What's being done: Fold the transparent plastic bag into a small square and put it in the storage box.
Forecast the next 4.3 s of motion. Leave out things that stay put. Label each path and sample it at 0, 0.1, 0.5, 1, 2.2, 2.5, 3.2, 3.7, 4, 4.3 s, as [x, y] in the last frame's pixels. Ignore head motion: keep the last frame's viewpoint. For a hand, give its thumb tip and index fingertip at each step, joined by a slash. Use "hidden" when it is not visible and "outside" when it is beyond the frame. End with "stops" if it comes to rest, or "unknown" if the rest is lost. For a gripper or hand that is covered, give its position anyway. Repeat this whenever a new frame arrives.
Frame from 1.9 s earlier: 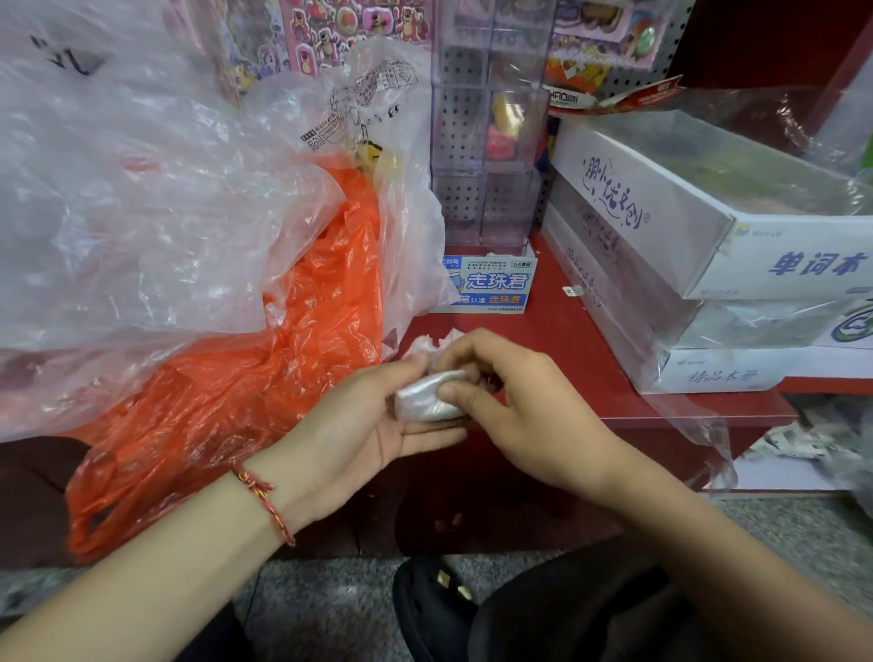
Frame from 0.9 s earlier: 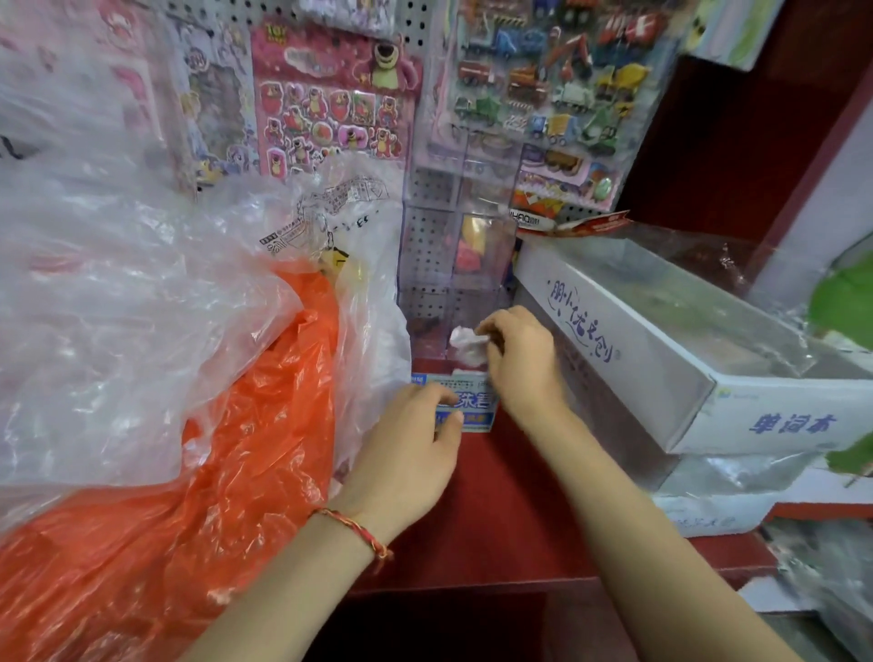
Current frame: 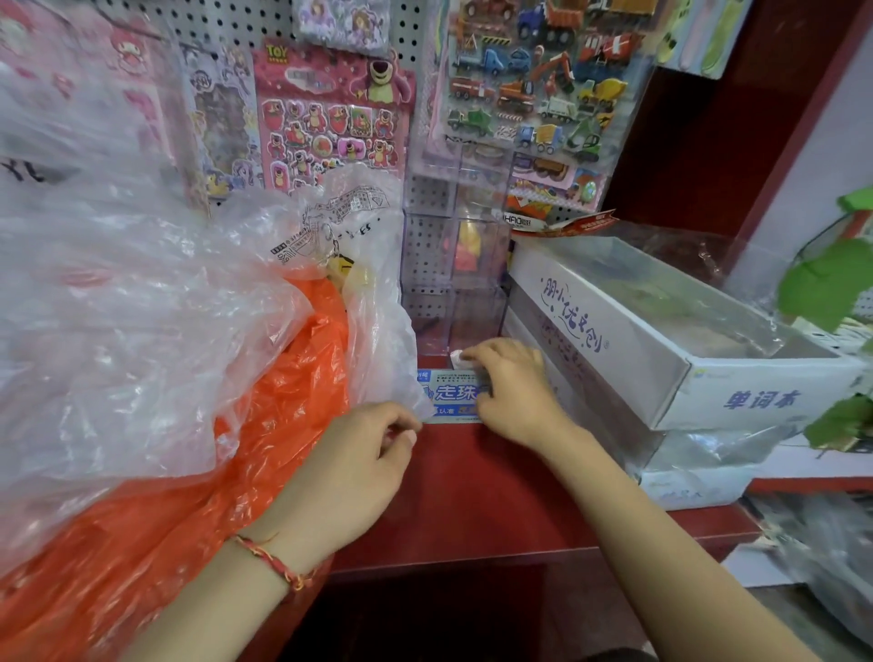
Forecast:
large transparent plastic bag with handles: [123, 355] [123, 355] [123, 355] outside outside outside [129, 342] [58, 389] [8, 361] outside
left hand: [412, 423]/[431, 425] [389, 427]/[412, 429] [313, 426]/[337, 411] [140, 494]/[148, 379] unknown
right hand: [484, 390]/[463, 353] [502, 385]/[477, 337] [384, 340]/[409, 318] [275, 374]/[262, 356] [323, 89]/[313, 91] outside/[365, 60] [427, 85]/[419, 84] outside outside/[284, 74] [94, 149]/[174, 173]

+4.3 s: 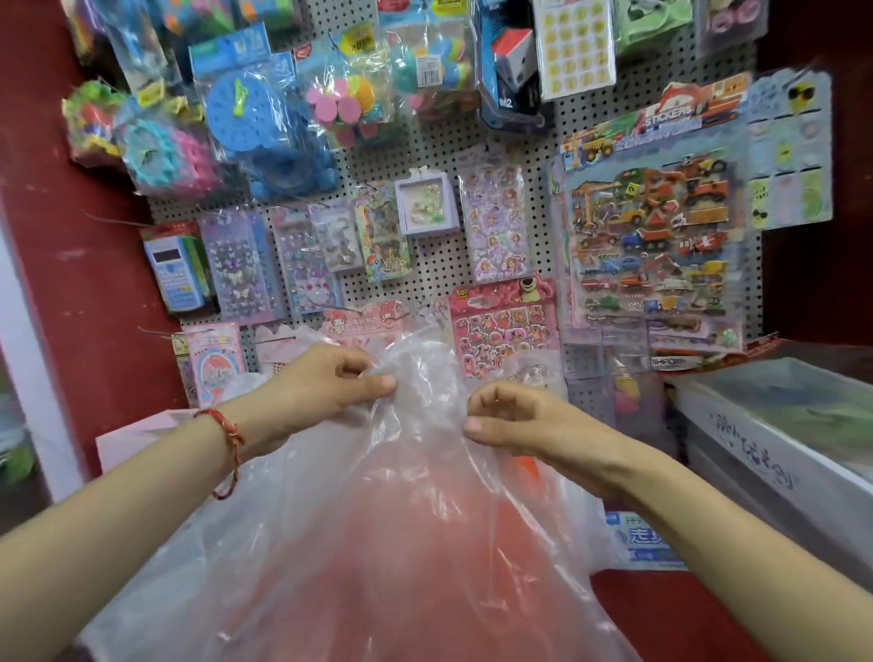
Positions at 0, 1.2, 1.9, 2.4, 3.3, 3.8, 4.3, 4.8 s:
large transparent plastic bag with handles: [389, 525] [339, 545] [360, 557] [340, 570] [383, 553] [441, 523] [437, 595] [437, 622]
left hand: [399, 381]/[392, 397] [293, 304]/[295, 337] [346, 333]/[339, 355] [315, 307]/[321, 331] [221, 374]/[232, 391] [261, 445]/[272, 475] [282, 561]/[278, 590] outside
right hand: [455, 428]/[469, 424] [465, 544]/[525, 534] [377, 419]/[395, 399] [421, 529]/[429, 548] [609, 430]/[590, 439] [569, 341]/[574, 294] [462, 548]/[463, 483] [468, 530]/[471, 469]

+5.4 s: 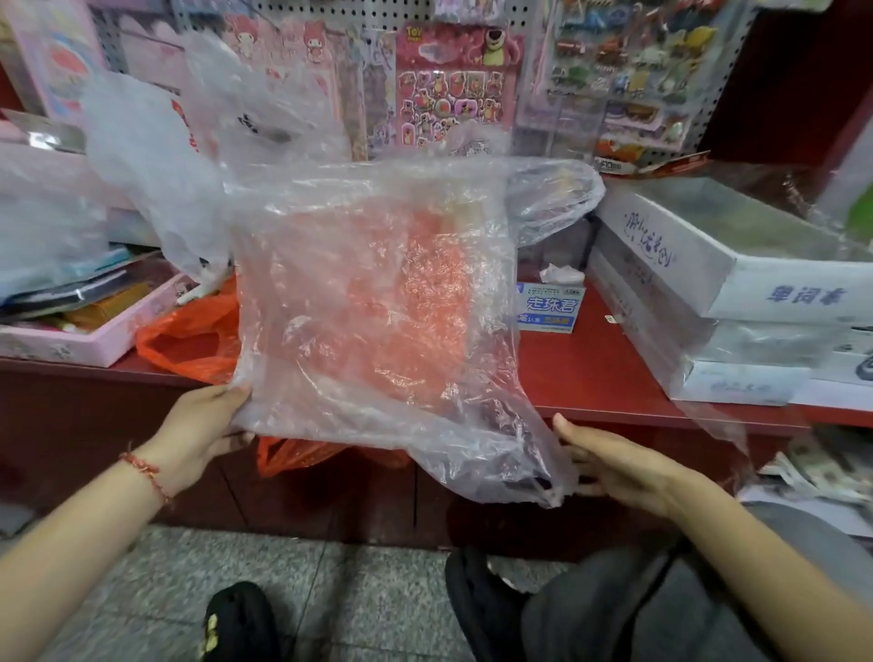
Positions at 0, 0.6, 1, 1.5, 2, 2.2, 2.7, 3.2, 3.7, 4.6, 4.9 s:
large transparent plastic bag with handles: [389, 321] [399, 297] [404, 306] [406, 333] [390, 321] [388, 310] [396, 347] [413, 379] [388, 318] [407, 342] [399, 362]
left hand: [253, 382]/[262, 392] [214, 369]/[225, 380] [213, 357]/[216, 386] [204, 356]/[214, 384] [187, 358]/[184, 389] [171, 361]/[166, 395] [194, 378]/[201, 393] [192, 382]/[190, 401] [200, 470]/[228, 350] [182, 311]/[203, 335] [216, 331]/[184, 378]
right hand: [554, 428]/[531, 444] [604, 386]/[633, 377] [608, 377]/[597, 328] [322, 452]/[335, 413] [466, 453]/[460, 421] [562, 426]/[558, 399] [398, 568]/[422, 405] [388, 552]/[387, 487] [465, 404]/[469, 404] [474, 417]/[499, 406] [505, 362]/[552, 344]

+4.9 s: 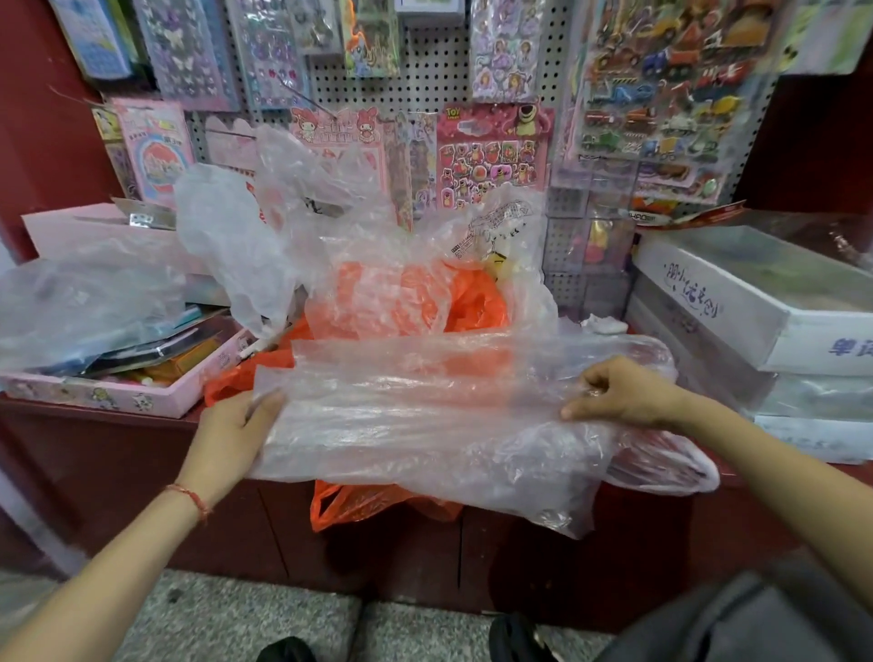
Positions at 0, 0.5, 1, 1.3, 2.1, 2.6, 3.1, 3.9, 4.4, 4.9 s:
large transparent plastic bag with handles: [450, 416] [434, 395] [444, 385] [447, 393] [470, 408] [496, 397] [492, 410] [472, 403] [477, 405] [511, 413]
left hand: [283, 388]/[254, 432] [274, 369]/[285, 393] [277, 349]/[297, 366] [280, 407]/[300, 430] [325, 393]/[315, 424] [344, 345]/[344, 380] [374, 341]/[373, 363] [358, 352]/[361, 342] [343, 347]/[332, 348] [341, 368]/[333, 397]
right hand: [554, 416]/[602, 398] [617, 344]/[629, 346] [554, 385]/[575, 403] [561, 363]/[571, 387] [581, 359]/[603, 350] [452, 363]/[464, 362] [434, 364]/[448, 355] [382, 364]/[389, 355] [399, 344]/[422, 352] [439, 379]/[421, 358]

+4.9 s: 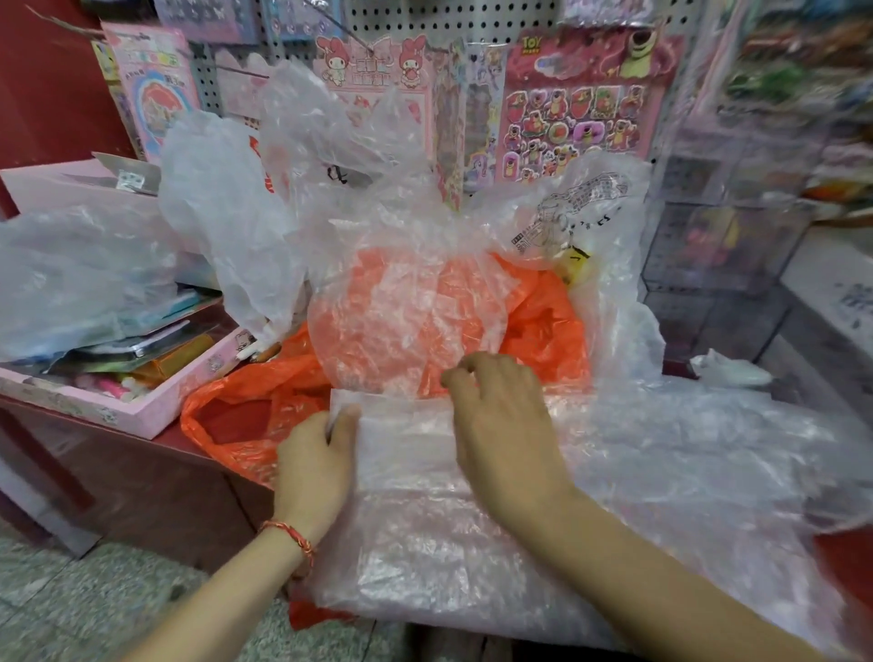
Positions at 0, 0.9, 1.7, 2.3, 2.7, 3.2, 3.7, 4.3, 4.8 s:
large transparent plastic bag with handles: [587, 505] [545, 508] [560, 500] [557, 506] [559, 497] [557, 484] [549, 485] [538, 477] [544, 477]
left hand: [350, 400]/[333, 447] [347, 399]/[338, 445] [351, 458]/[319, 498] [424, 602]/[423, 504] [425, 625]/[460, 505] [394, 568]/[449, 484] [330, 473]/[350, 463] [348, 433]/[334, 434] [493, 527]/[474, 429]
right hand: [481, 434]/[458, 401] [605, 471]/[582, 399] [481, 546]/[473, 468] [563, 569]/[539, 470] outside/[532, 522] [631, 562]/[573, 500] [702, 532]/[715, 539] [667, 441]/[697, 481] [679, 441]/[710, 453]

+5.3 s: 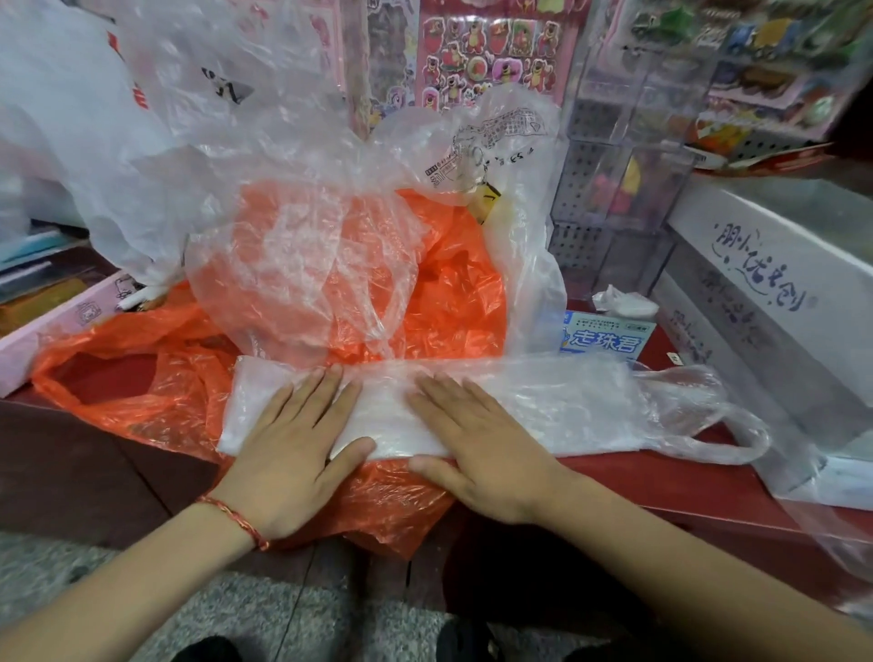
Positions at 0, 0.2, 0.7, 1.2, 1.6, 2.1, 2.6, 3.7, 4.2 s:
large transparent plastic bag with handles: [464, 407] [455, 411] [451, 410] [441, 418] [425, 405] [428, 399] [445, 397] [452, 394] [486, 400]
left hand: [375, 432]/[351, 378] [350, 446]/[326, 382] [299, 436]/[312, 395] [297, 448]/[322, 429] [279, 422]/[255, 452] [252, 384]/[209, 419] [375, 450]/[362, 387] [263, 410]/[278, 410] [248, 381]/[278, 376]
right hand: [405, 463]/[404, 383] [495, 468]/[482, 376] [488, 470]/[481, 404] [474, 455]/[462, 430] [534, 399]/[560, 413] [528, 377]/[575, 387] [558, 383]/[605, 388] [417, 416]/[401, 388] [320, 431]/[313, 392]

